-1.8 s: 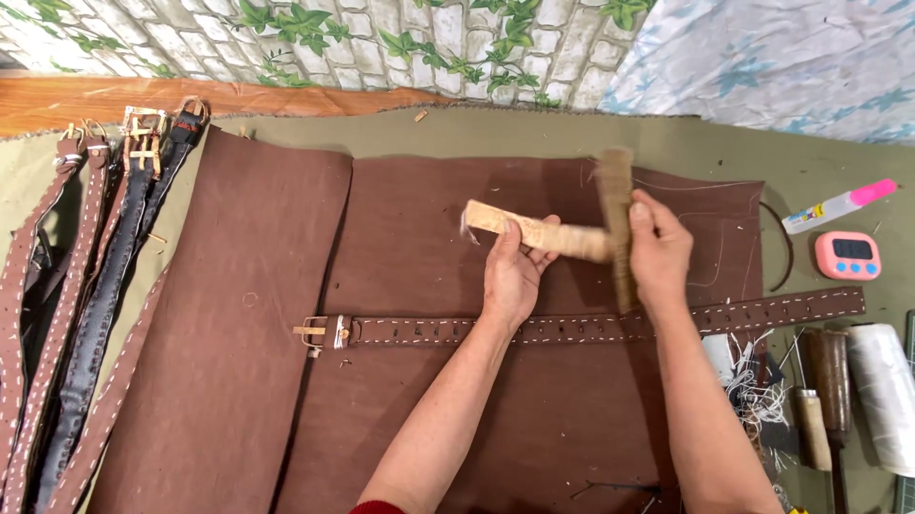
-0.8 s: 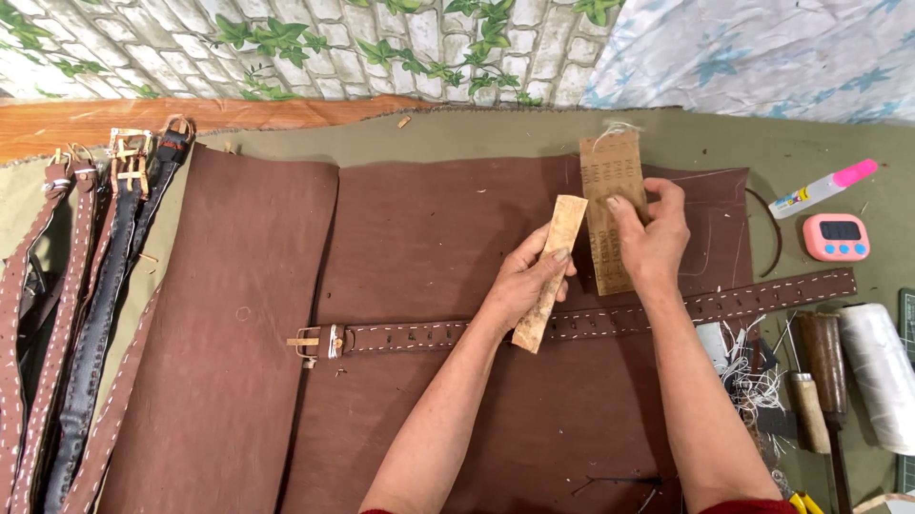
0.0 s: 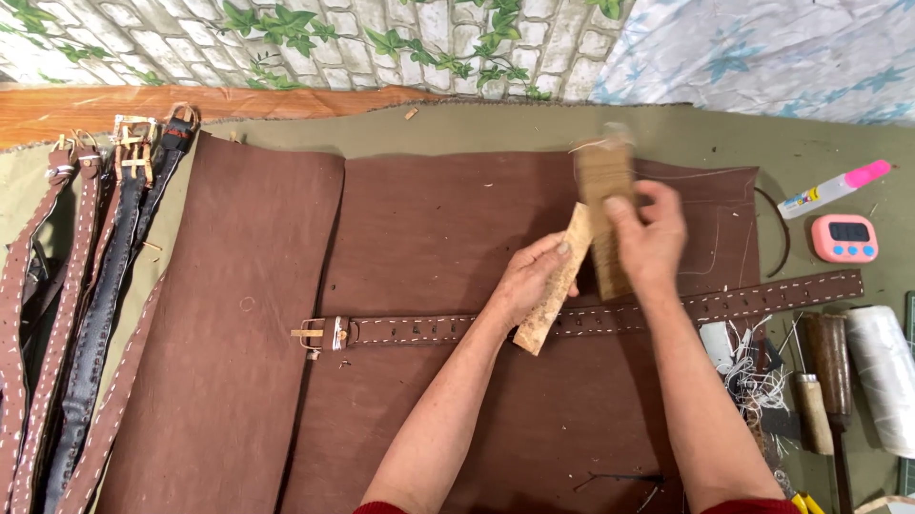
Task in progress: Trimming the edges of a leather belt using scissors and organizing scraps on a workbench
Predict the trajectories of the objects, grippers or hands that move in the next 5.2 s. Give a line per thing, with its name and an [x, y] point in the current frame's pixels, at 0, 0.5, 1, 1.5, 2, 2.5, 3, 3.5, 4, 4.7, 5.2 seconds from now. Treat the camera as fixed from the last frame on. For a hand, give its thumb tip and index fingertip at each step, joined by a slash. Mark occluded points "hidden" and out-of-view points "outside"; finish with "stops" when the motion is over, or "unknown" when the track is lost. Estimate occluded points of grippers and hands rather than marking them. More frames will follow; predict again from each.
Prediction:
sandpaper sheet: [609, 217] [548, 258] [578, 241] [588, 230] [542, 268] [534, 282] [536, 280] [537, 276] [535, 288] [594, 233] [614, 227]
flat tan wooden strip: [555, 278] [525, 276] [544, 263] [553, 268] [539, 251] [543, 249] [549, 252] [551, 254] [554, 257] [558, 283] [553, 254]
left hand: [567, 251]/[574, 234] [540, 233]/[542, 227] [549, 228]/[561, 235] [557, 242]/[570, 238] [540, 227]/[548, 221] [550, 246]/[552, 239] [550, 244]/[547, 234] [552, 240]/[555, 236] [555, 248]/[554, 242] [572, 245]/[578, 245] [551, 233]/[565, 233]
right hand: [611, 204]/[638, 185] [542, 242]/[566, 211] [579, 222]/[607, 199] [598, 213]/[620, 200] [538, 262]/[559, 228] [517, 282]/[545, 245] [520, 280]/[554, 249] [527, 278]/[559, 250] [527, 284]/[557, 260] [601, 219]/[633, 216] [622, 204]/[642, 212]

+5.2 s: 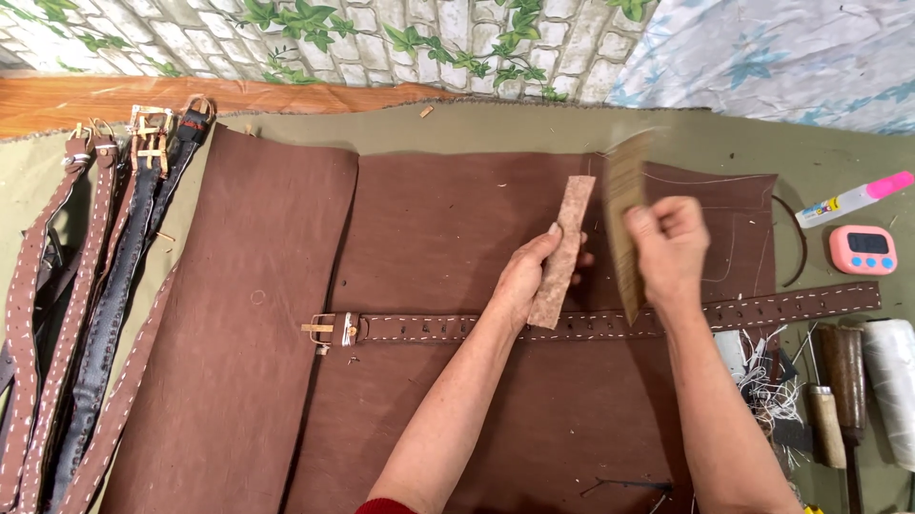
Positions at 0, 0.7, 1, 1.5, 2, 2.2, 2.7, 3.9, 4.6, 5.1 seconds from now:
sandpaper sheet: [625, 226] [594, 247] [580, 247] [541, 286] [550, 295] [583, 250] [546, 288] [544, 309] [563, 268] [547, 304]
flat tan wooden strip: [562, 251] [563, 267] [571, 271] [567, 247] [558, 246] [569, 271] [559, 249] [555, 245] [571, 252] [562, 244]
left hand: [561, 230]/[574, 231] [565, 236]/[571, 234] [565, 250]/[570, 246] [573, 251]/[576, 242] [567, 243]/[572, 241] [572, 246]/[576, 243] [571, 256]/[574, 247] [555, 225]/[563, 223] [581, 244]/[587, 246] [556, 227]/[566, 223]
right hand: [634, 202]/[654, 211] [603, 231]/[623, 229] [586, 233]/[616, 225] [526, 282]/[555, 259] [538, 287]/[563, 264] [588, 232]/[613, 226] [532, 279]/[558, 258] [534, 301]/[557, 279] [556, 255]/[583, 241] [538, 301]/[558, 281]

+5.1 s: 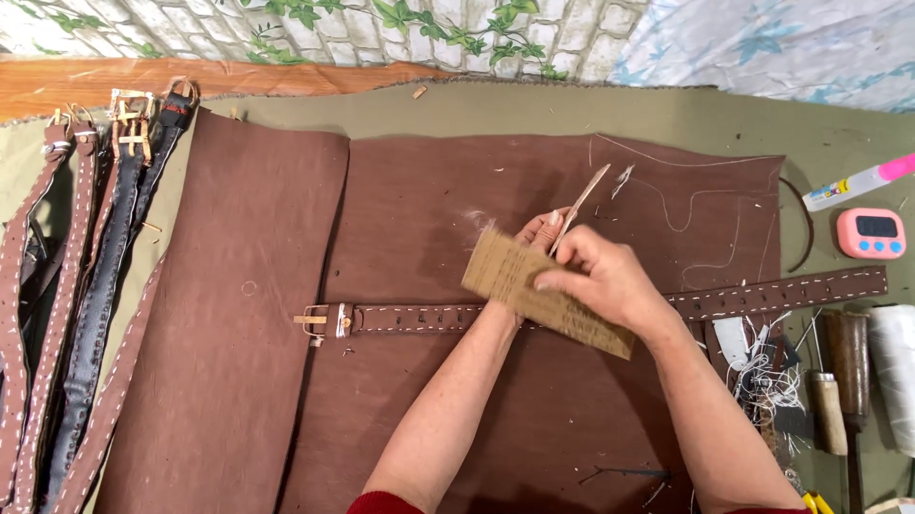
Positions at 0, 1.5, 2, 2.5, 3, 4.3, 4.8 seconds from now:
sandpaper sheet: [548, 293] [562, 259] [551, 280] [561, 294] [600, 243] [594, 245] [610, 219]
flat tan wooden strip: [563, 231] [567, 234] [561, 226] [562, 234] [564, 244] [548, 233] [568, 249]
left hand: [557, 213]/[568, 210] [564, 217]/[567, 232] [561, 220]/[564, 231] [559, 216]/[563, 216] [562, 219]/[568, 219] [548, 219]/[542, 215] [573, 223]/[577, 224]
right hand: [539, 289]/[560, 269] [566, 244]/[590, 232] [547, 265]/[567, 247] [552, 284]/[570, 259] [607, 223]/[623, 213] [596, 229]/[613, 220] [618, 198]/[641, 199]

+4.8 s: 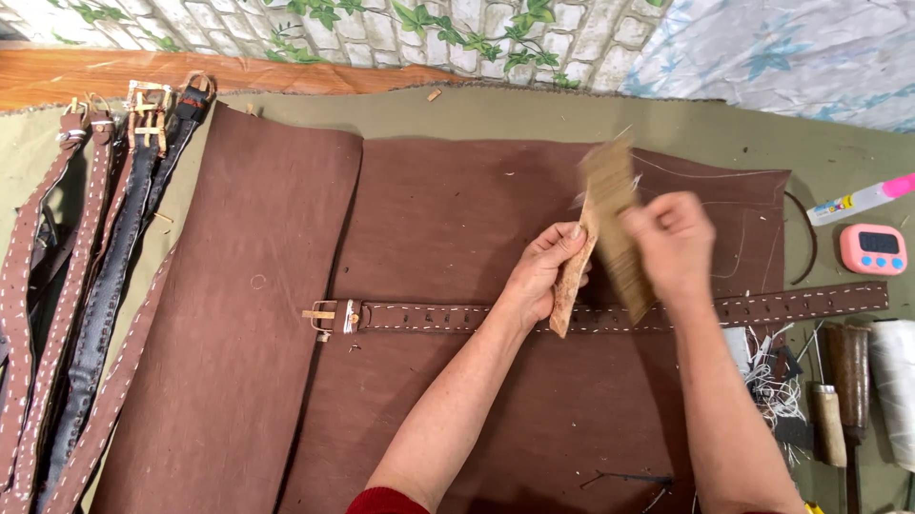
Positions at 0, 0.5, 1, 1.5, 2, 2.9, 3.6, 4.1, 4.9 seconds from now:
sandpaper sheet: [618, 228] [626, 230] [571, 303] [566, 292] [668, 232] outside outside outside [584, 465]
flat tan wooden strip: [578, 258] [560, 246] [549, 238] [552, 234] [600, 326] [579, 459] stops
left hand: [581, 231]/[584, 233] [567, 219]/[578, 211] [545, 215]/[555, 218] [562, 226]/[573, 233] [610, 296]/[608, 284] [872, 424]/[881, 412] [792, 467]/[770, 374] outside/[741, 506] [461, 454]/[480, 460]
right hand: [626, 208]/[650, 210] [636, 204]/[643, 215] [557, 292]/[572, 270] [553, 278]/[571, 259] [653, 222]/[636, 242] outside outside outside [601, 444]/[589, 405]

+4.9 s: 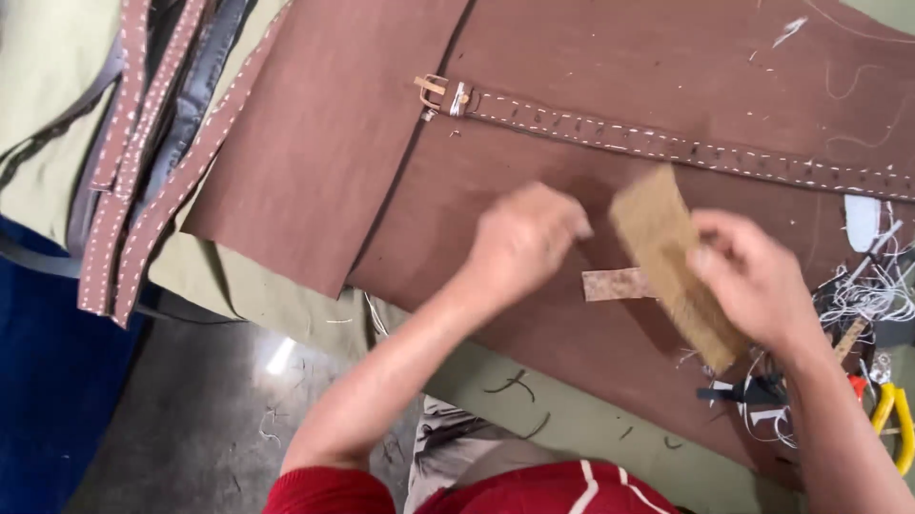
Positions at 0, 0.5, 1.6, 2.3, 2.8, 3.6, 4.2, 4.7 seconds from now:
sandpaper sheet: [678, 268] [726, 319] stops
brown leather belt with white stitching: [693, 153] [687, 170] [655, 153] [739, 186] [718, 196] [748, 182] [690, 142] [701, 135]
left hand: [564, 218]/[581, 229] [454, 139]/[469, 83] outside [693, 144]/[707, 126] [719, 236]/[733, 221] [765, 212]/[734, 235] [705, 191]/[706, 200] [709, 189]/[708, 200]
right hand: [698, 257]/[689, 226] [886, 256]/[900, 233] [885, 364]/[866, 341] [853, 317]/[852, 290] [771, 264]/[761, 254] [776, 229]/[778, 230] outside [842, 460]/[884, 420]

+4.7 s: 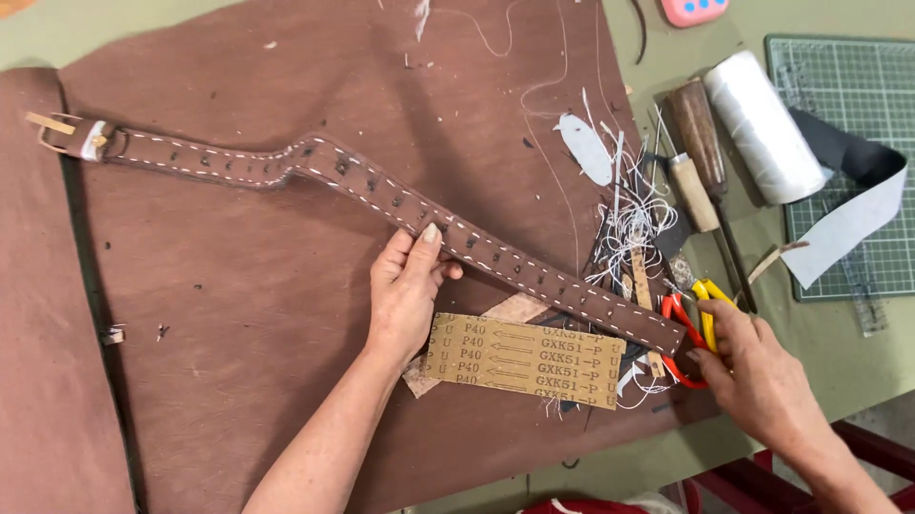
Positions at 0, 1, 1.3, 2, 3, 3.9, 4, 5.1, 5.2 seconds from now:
brown leather belt with white stitching: [383, 197] [371, 174] [368, 173] [376, 179] [375, 186] [358, 225] [359, 215] [375, 267] [372, 266]
scissors with red and yellow handles: [689, 303] [641, 334] [549, 282] [521, 263] [536, 275] [599, 302] [615, 297] [302, 197] [289, 184]
left hand: [434, 232]/[439, 244] [446, 229]/[453, 245] [445, 233]/[458, 241] [444, 239]/[460, 246] [427, 227]/[459, 259] [299, 191]/[317, 196] [286, 186]/[290, 190] [326, 183]/[351, 152] [325, 174]/[350, 144]
right hand: [696, 362]/[704, 306] [646, 377]/[654, 280] [571, 333]/[581, 237] [558, 309]/[558, 221] [563, 311]/[559, 241] [642, 290]/[619, 251] [657, 285]/[636, 251] [373, 228]/[379, 169] [362, 224]/[369, 164]

